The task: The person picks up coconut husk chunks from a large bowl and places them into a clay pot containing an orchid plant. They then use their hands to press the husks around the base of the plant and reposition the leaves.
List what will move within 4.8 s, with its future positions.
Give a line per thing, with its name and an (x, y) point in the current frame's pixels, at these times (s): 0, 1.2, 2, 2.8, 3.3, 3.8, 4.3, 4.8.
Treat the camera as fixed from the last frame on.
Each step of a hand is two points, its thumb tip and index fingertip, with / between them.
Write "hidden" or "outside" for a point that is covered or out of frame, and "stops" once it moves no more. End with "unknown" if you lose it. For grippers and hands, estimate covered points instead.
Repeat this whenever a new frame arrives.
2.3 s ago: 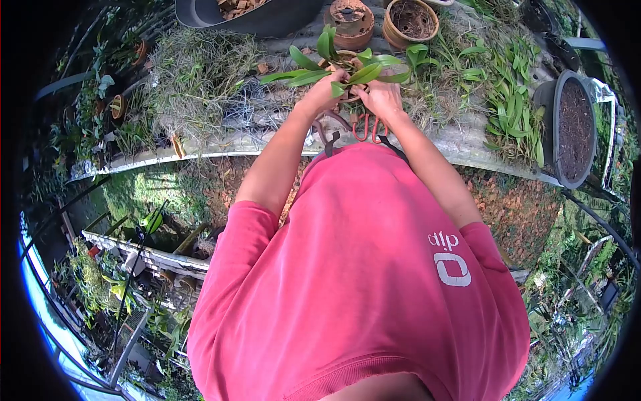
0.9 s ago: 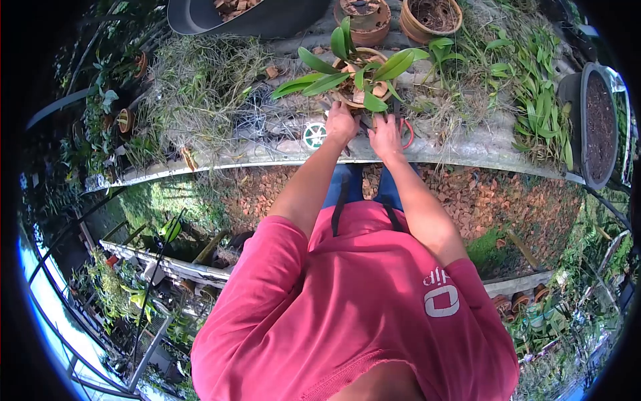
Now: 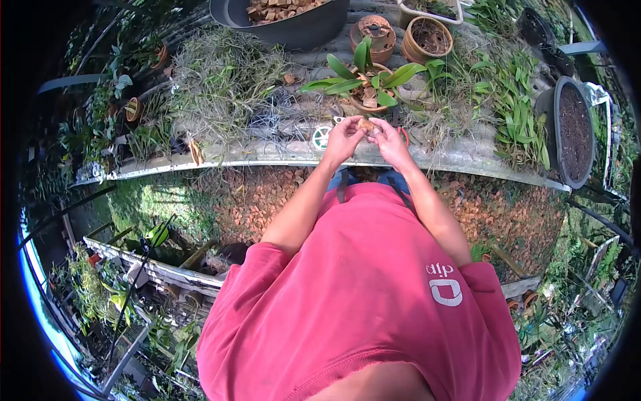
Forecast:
coconut husk chunk: (366, 124) (394, 118) (404, 87) hidden hidden hidden hidden hidden
left hand: (365, 130)/(363, 120) (398, 120)/(396, 123) (390, 93)/(379, 84) (386, 84)/(381, 79) (374, 98)/(376, 88) (367, 99)/(369, 90) (368, 96)/(366, 86) (378, 95)/(382, 92)
right hand: (373, 128)/(369, 119) (398, 124)/(390, 114) (405, 84)/(404, 77) (400, 78)/(403, 72) (394, 91)/(387, 78) (390, 88)/(391, 85) (388, 89)/(391, 83) (388, 93)/(393, 89)

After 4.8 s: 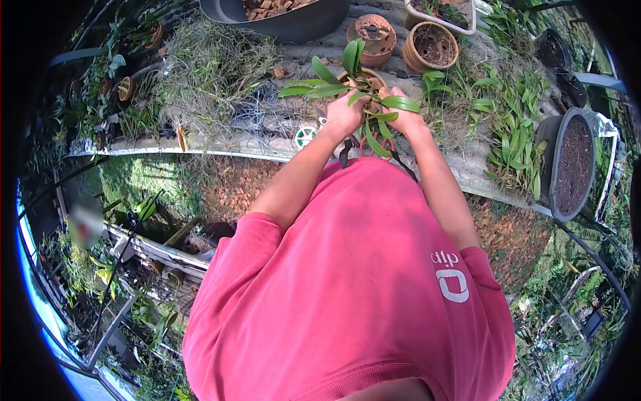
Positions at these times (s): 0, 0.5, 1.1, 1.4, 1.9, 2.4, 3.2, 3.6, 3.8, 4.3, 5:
right hand: (376, 103)/(384, 97) (383, 105)/(387, 100) (384, 105)/(382, 96) (384, 101)/(383, 94) (388, 87)/(385, 85) (384, 92)/(383, 90) (380, 95)/(385, 93) (379, 98)/(386, 97) (379, 97)/(385, 95) (376, 97)/(380, 95) (381, 104)/(380, 95)

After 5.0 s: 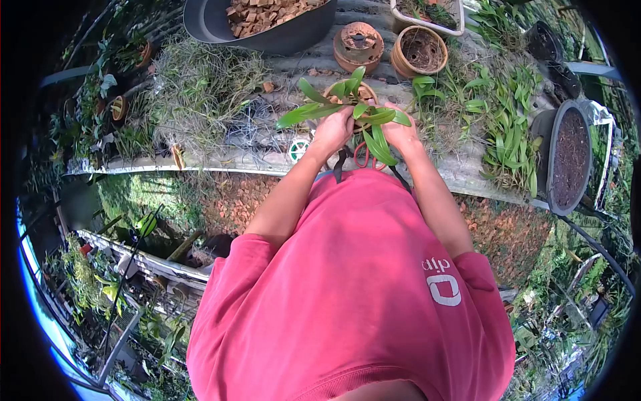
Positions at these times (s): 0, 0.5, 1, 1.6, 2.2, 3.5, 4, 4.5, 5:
left hand: (353, 118)/(354, 111) (347, 123)/(350, 112) (345, 120)/(346, 111) (348, 119)/(349, 111) (347, 117)/(341, 112) (344, 120)/(348, 109) (343, 119)/(348, 108) (346, 121)/(349, 107) (338, 125)/(343, 113)
right hand: (371, 115)/(370, 106) (380, 129)/(383, 113) (378, 117)/(375, 113) (373, 116)/(371, 109) (375, 103)/(378, 89) (373, 107)/(371, 100) (371, 107)/(374, 105) (376, 108)/(376, 102) (380, 141)/(387, 121)

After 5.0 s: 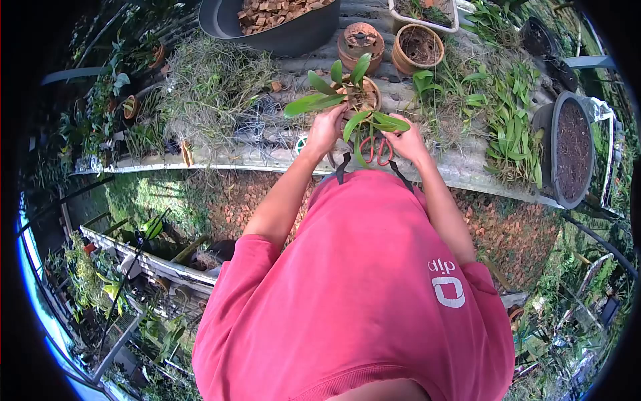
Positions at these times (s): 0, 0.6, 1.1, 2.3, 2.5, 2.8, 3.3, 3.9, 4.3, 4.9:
handful of coconut husk chunks: hidden hidden hidden (304, 18) (306, 18) (308, 14) (276, 11) (325, 71) (342, 102) (350, 93)
left hand: (343, 115)/(347, 104) (342, 117)/(343, 106) (282, 56)/(282, 52) (303, 26)/(301, 9) (316, 14)/(305, 10) (313, 19)/(308, 15) outside/(280, 3) (317, 61)/(322, 58) (343, 91)/(346, 91) (355, 93)/(349, 92)
right hand: (384, 131)/(390, 113) (396, 122)/(394, 103) (360, 36)/(354, 30) (313, 5)/(314, 2) (315, 4)/(316, 1) (313, 4)/(313, 1) outside (411, 139)/(408, 116) (373, 135)/(387, 118) (370, 111)/(369, 99)

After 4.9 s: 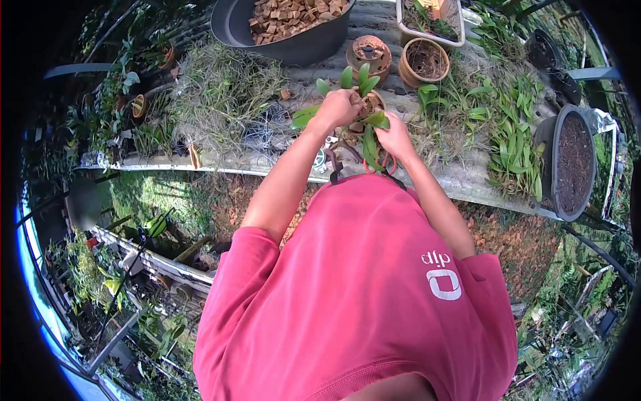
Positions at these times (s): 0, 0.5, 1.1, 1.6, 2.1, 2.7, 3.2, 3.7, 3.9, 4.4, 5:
left hand: (361, 106)/(356, 105) (354, 101)/(352, 97) (362, 114)/(367, 103) (358, 110)/(364, 98) (356, 117)/(359, 109) (357, 120)/(359, 118) (361, 117)/(366, 114) (364, 119)/(363, 118) (364, 119)/(365, 116) (359, 116)/(368, 106) (327, 113)/(329, 106)

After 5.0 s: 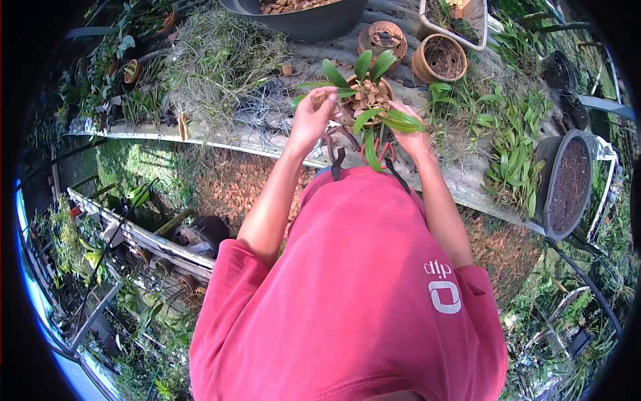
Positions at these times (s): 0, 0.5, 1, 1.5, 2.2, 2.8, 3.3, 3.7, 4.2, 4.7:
left hand: (333, 97)/(336, 90) (338, 125)/(337, 113) (337, 111)/(338, 107) (351, 107)/(349, 100) (354, 112)/(356, 102) (349, 93)/(349, 93) (330, 92)/(344, 95) (322, 87)/(336, 85) (350, 112)/(344, 97) (353, 112)/(351, 103)
right hand: (387, 119)/(389, 103) (381, 99)/(381, 95) (384, 101)/(386, 98) (385, 101)/(385, 95) (351, 104)/(360, 96) (370, 89)/(370, 93) (367, 90)/(369, 94) (368, 90)/(368, 93) (369, 91)/(371, 94) (366, 93)/(368, 99)

